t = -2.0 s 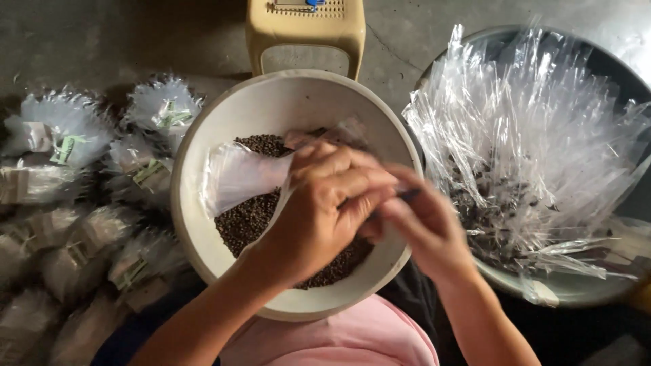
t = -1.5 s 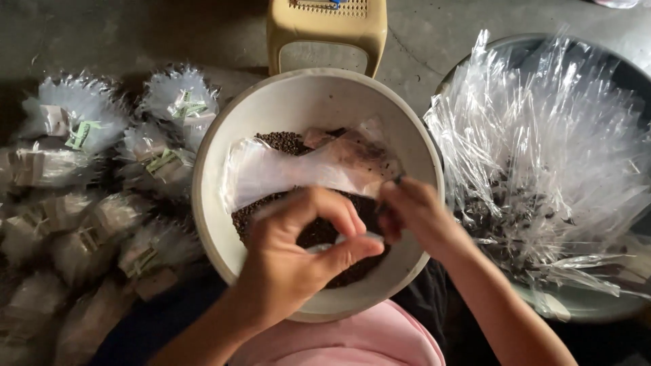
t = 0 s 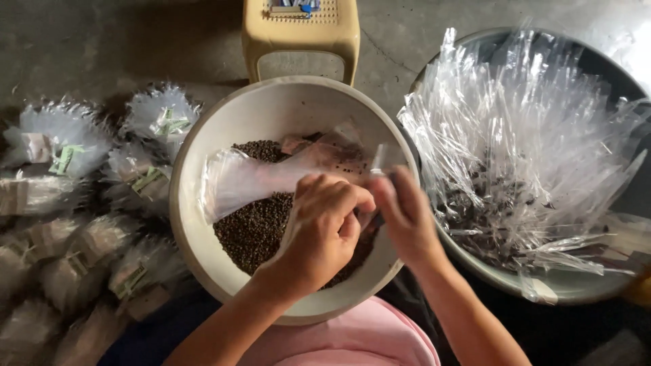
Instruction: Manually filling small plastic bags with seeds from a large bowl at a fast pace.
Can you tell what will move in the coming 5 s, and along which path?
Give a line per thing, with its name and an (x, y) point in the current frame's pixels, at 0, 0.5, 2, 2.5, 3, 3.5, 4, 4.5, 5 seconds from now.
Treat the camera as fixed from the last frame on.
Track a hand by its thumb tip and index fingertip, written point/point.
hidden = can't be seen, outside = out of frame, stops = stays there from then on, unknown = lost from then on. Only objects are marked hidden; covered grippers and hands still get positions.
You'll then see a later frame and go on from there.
small blue spoon: (374, 216) hidden hidden (388, 194) (396, 201) (405, 208) (376, 258) hidden hidden
small clear plastic bag: (372, 188) (358, 224) hidden hidden hidden hidden hidden hidden hidden
small clear plastic bag: hidden hidden (357, 245) (301, 249) (335, 210) (384, 185) (334, 225) (361, 206) (337, 170)
left hand: (352, 208)/(369, 214) (355, 234)/(352, 227) (376, 256)/(345, 246) (365, 262)/(348, 235) (386, 229)/(352, 174) (373, 212)/(367, 181) (329, 203)/(341, 183) (352, 210)/(354, 199) (316, 135)/(319, 144)
right hand: (382, 179)/(372, 185) (368, 221)/(365, 228) (354, 200)/(349, 191) (389, 184)/(378, 193) (369, 212)/(359, 208) (384, 210)/(382, 202) (349, 243)/(344, 231) (360, 214)/(359, 209) (363, 221)/(358, 218)

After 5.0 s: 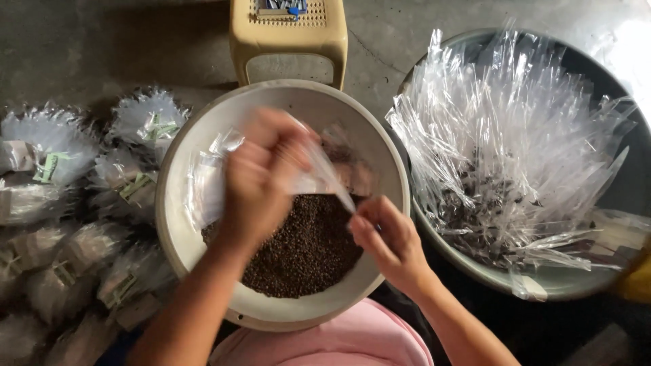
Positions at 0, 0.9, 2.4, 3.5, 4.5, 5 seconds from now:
small blue spoon: hidden (390, 184) (479, 170) hidden (388, 210) (352, 191)
small clear plastic bag: hidden (277, 198) (383, 189) (358, 198) hidden hidden
small clear plastic bag: hidden hidden hidden hidden (289, 197) (304, 239)
left hand: (307, 138)/(310, 148) (369, 182)/(368, 181) (339, 205)/(346, 213) (348, 207)/(355, 203) (376, 184)/(374, 184) (337, 257)/(291, 229)
right hand: (356, 223)/(351, 221) (378, 194)/(371, 169) (449, 170)/(444, 177) (367, 199)/(368, 204) (428, 185)/(412, 171) (348, 197)/(349, 209)

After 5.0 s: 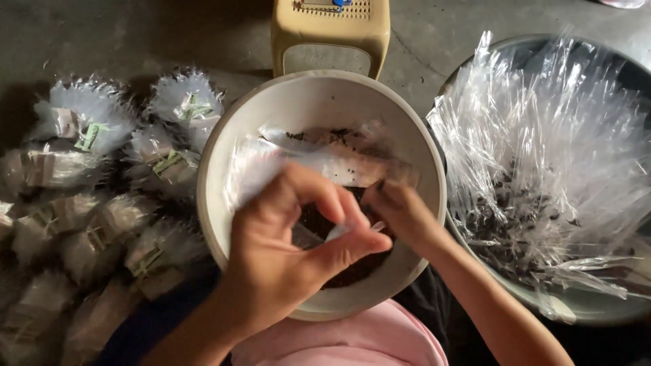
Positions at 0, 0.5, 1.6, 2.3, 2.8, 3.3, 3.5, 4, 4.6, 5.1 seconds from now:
small blue spoon: (378, 189) (483, 168) hidden hidden (413, 248) (421, 215) (424, 202) (369, 196) (424, 191) (507, 182)
small clear plastic bag: (344, 233) (383, 198) (367, 213) (374, 208) (351, 163) hidden hidden hidden hidden hidden
small clear plastic bag: hidden hidden hidden hidden hidden (402, 172) (313, 186) (315, 225) (351, 196) (413, 188)
left hand: (375, 254)/(333, 222) (404, 218)/(385, 186) (351, 207)/(372, 209) (371, 215)/(366, 203) (314, 94)/(323, 105) (390, 178)/(392, 182) (399, 177)/(394, 174) (351, 246)/(304, 218) (391, 201)/(369, 175) (371, 194)/(370, 207)
right hand: (373, 195)/(373, 207) (442, 185)/(436, 175) (386, 190)/(377, 193) (386, 210)/(385, 219) (394, 228)/(388, 229) (510, 183)/(494, 183) (452, 181)/(439, 169) (364, 213)/(356, 216) (402, 188)/(390, 188) (467, 184)/(464, 189)

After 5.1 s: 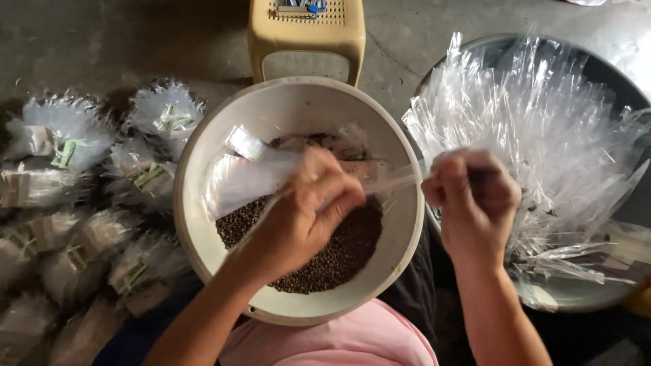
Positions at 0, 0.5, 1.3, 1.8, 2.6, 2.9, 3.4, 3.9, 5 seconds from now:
small blue spoon: (480, 173) (378, 198) hidden hidden (358, 188) (371, 185) (412, 184) (472, 181) (387, 200)
small clear plastic bag: (392, 182) (372, 177) (372, 192) (439, 166) hidden hidden hidden hidden hidden
small clear plastic bag: hidden hidden hidden hidden (322, 246) (305, 248) (327, 177) (382, 179) (347, 210)
left hand: (351, 190)/(351, 203) (359, 209)/(368, 209) (371, 209)/(370, 205) (363, 143)/(372, 130) (356, 227)/(340, 211) (344, 255)/(317, 242) (372, 190)/(336, 163) (338, 186)/(338, 191) (343, 206)/(346, 190)
right hand: (444, 176)/(441, 181) (372, 185)/(375, 192) (371, 194)/(376, 180) (443, 198)/(437, 191) (354, 214)/(346, 192) (373, 175)/(366, 193) (344, 236)/(337, 227) (439, 183)/(437, 194) (360, 208)/(360, 200)

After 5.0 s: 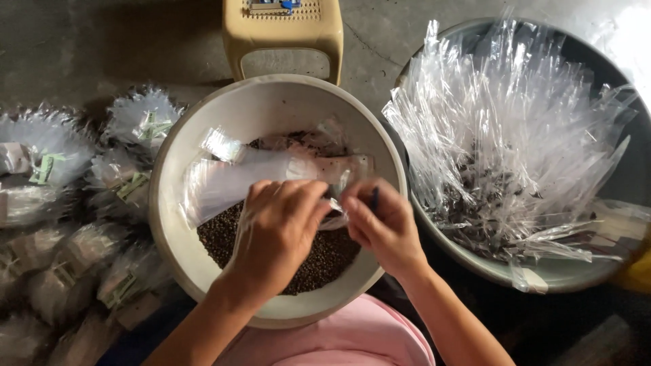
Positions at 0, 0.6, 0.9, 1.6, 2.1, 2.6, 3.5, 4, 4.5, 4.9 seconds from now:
small blue spoon: (373, 198) (369, 213) (397, 227) hidden hidden hidden (411, 168) hidden hidden hidden
small clear plastic bag: (334, 210) (339, 218) (312, 163) (423, 140) hidden hidden hidden hidden hidden hidden
small clear plastic bag: hidden hidden hidden hidden (301, 159) (248, 208) (314, 221) (359, 202) (335, 230) (334, 206)
left hand: (329, 207)/(331, 191) (342, 235)/(337, 222) (252, 98)/(260, 100) (301, 169)/(291, 152) (348, 161)/(353, 160) (341, 178)/(350, 167) (356, 234)/(336, 200) (371, 235)/(360, 188) (315, 207)/(329, 189) (329, 203)/(331, 194)
right hand: (347, 208)/(347, 200) (345, 214)/(341, 203) (375, 221)/(370, 220) (421, 175)/(428, 170) (461, 160)/(464, 153) (349, 199)/(344, 168) (413, 171)/(399, 174) (379, 211)/(371, 197) (340, 232)/(340, 220) (336, 219)/(336, 217)

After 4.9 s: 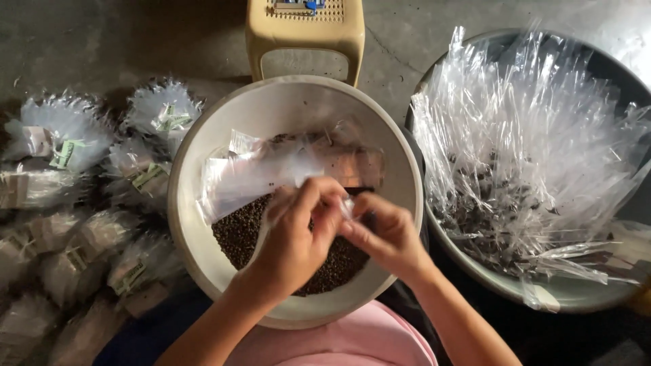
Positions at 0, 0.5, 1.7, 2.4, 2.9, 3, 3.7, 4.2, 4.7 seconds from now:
small blue spoon: hidden hidden hidden hidden (483, 171) (465, 205) hidden hidden hidden
small clear plastic bag: hidden hidden (300, 240) (328, 213) (389, 191) (364, 187) (349, 217) (330, 174) hidden
left hand: (341, 204)/(344, 196) (328, 187)/(332, 188) (339, 245)/(288, 217) (371, 210)/(352, 178) (346, 210)/(351, 219) (332, 181)/(338, 184) (349, 216)/(350, 210) (302, 135)/(305, 136) (372, 180)/(377, 179)
right hand: (347, 220)/(346, 219) (354, 227)/(352, 221) (359, 208)/(344, 196) (381, 204)/(374, 212) (449, 172)/(446, 175) (416, 205)/(415, 216) (343, 227)/(347, 222) (354, 229)/(352, 225) (478, 189)/(492, 175)

